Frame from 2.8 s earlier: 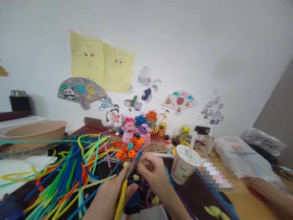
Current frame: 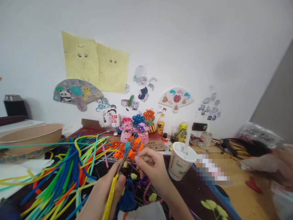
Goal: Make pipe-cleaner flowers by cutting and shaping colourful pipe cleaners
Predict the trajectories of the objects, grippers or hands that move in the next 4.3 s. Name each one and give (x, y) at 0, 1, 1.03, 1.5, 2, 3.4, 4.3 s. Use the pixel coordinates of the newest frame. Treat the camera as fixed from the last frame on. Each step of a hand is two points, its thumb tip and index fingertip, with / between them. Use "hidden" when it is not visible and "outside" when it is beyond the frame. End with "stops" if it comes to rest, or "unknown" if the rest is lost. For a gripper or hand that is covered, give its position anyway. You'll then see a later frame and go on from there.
yellow and red handled scissors: (117, 174) (122, 181) (122, 181) (121, 181) (123, 181) (123, 173) (123, 177)
blue pipe-cleaner flower: (128, 197) (130, 185) (129, 185) (130, 186) (133, 196) (128, 198) (128, 200)
left hand: (128, 170)/(128, 160) (130, 183)/(132, 178) (130, 183)/(133, 178) (130, 182)/(132, 179) (133, 189)/(134, 179) (127, 174)/(126, 161) (125, 177)/(129, 165)
right hand: (134, 157)/(137, 163) (141, 150)/(141, 158) (141, 150)/(141, 158) (139, 154)/(140, 157) (143, 158)/(145, 163) (133, 156)/(136, 162) (132, 157)/(134, 165)

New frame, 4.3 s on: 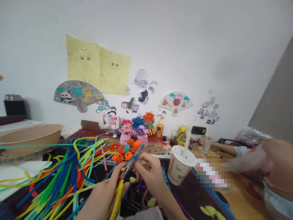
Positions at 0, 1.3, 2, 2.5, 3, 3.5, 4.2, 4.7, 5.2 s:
yellow and red handled scissors: (122, 180) (121, 179) (121, 178) (122, 180) (123, 179) (119, 176) hidden hidden (116, 165)
blue pipe-cleaner flower: (127, 204) (124, 203) (125, 198) (127, 198) (128, 196) (128, 193) (130, 185) (125, 186) (133, 184)
left hand: (124, 180)/(128, 167) (124, 180)/(124, 166) (121, 179)/(120, 163) (123, 180)/(122, 164) (122, 182)/(123, 167) (122, 175)/(122, 163) unknown
right hand: (132, 160)/(134, 168) (131, 166)/(133, 171) (133, 160)/(136, 168) (133, 161)/(136, 168) (133, 161)/(136, 169) (133, 159)/(136, 166) (142, 153)/(146, 158) (138, 155)/(142, 160) (145, 153)/(147, 158)

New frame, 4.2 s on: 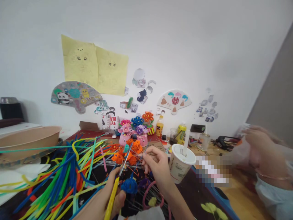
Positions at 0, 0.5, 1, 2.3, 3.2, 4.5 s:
yellow and red handled scissors: hidden hidden (116, 166) (110, 168) (109, 168) (107, 166)
right hand: (141, 152)/(145, 158) (138, 154)/(141, 160) (145, 152)/(147, 157) (140, 155)/(144, 160) (142, 153)/(146, 158) (139, 159)/(138, 163)

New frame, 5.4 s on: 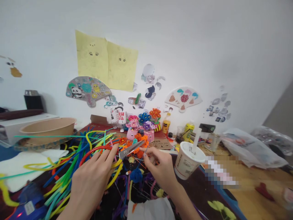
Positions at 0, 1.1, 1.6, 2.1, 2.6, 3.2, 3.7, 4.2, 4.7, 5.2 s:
yellow and red handled scissors: (119, 157) (118, 160) (119, 159) (120, 159) (124, 164) stops
blue pipe-cleaner flower: (136, 175) (136, 184) (136, 184) (137, 181) (134, 187) (131, 187) (130, 185) (132, 185) (135, 191) (134, 192)
left hand: (110, 158)/(117, 145) (128, 157)/(127, 151) (128, 159)/(127, 150) (128, 159)/(126, 152) (137, 169)/(133, 159) (135, 170)/(132, 160) (134, 169)/(131, 159) (137, 168)/(132, 158) (142, 170)/(136, 162) (141, 171)/(136, 162)
right hand: (146, 155)/(141, 154) (144, 149)/(145, 156) (144, 149)/(146, 156) (146, 148)/(148, 154) (140, 153)/(141, 158) (143, 149)/(144, 158) (147, 146)/(145, 154) (146, 148)/(144, 153) (140, 158)/(140, 158) (140, 155)/(141, 157)

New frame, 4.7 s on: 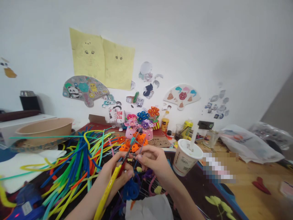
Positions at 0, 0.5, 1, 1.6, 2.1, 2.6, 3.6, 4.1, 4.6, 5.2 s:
yellow and red handled scissors: (121, 165) (122, 164) (123, 164) (117, 163) (121, 165) (125, 166) (122, 167) (126, 173) (106, 156) (113, 159)
blue pipe-cleaner flower: (131, 189) (131, 190) (133, 188) (129, 184) (135, 183) (139, 184) hidden hidden (135, 137) (133, 137)
left hand: (138, 169)/(133, 160) (138, 169)/(133, 160) (140, 171)/(132, 160) (135, 166)/(129, 156) (139, 171)/(132, 160) (142, 175)/(135, 161) (116, 164)/(126, 154) (116, 165)/(129, 157) (122, 155)/(118, 146) (133, 163)/(124, 152)
right hand: (137, 156)/(137, 156) (137, 154)/(138, 156) (140, 150)/(146, 157) (141, 147)/(145, 156) (145, 145)/(148, 154) (145, 146)/(147, 154) (146, 144)/(143, 170) (139, 164)/(143, 179) (133, 163)/(136, 168) (124, 169)/(124, 174)

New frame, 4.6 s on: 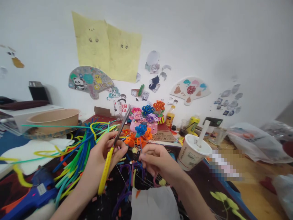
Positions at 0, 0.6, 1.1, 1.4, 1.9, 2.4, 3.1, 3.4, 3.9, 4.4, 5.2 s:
yellow and red handled scissors: (113, 147) (119, 150) (123, 153) (126, 156) (119, 148) (124, 151) (127, 153) (128, 154) (128, 155) stops
blue pipe-cleaner flower: (141, 130) (140, 129) (145, 134) (149, 142) (156, 134) (161, 133) (163, 132) stops
left hand: (128, 146)/(123, 137) (139, 155)/(130, 144) (138, 157)/(132, 146) (136, 161)/(134, 152) (127, 150)/(124, 138) (130, 155)/(127, 143) (133, 160)/(133, 146) (134, 160)/(135, 146) (136, 161)/(136, 148) (136, 163)/(139, 152) (132, 160)/(134, 146)
right hand: (139, 155)/(141, 160) (130, 160)/(130, 165) (142, 149)/(140, 141) (146, 144)/(144, 136) (154, 138)/(154, 131) (159, 135)/(158, 126) (162, 134)/(162, 126) stops

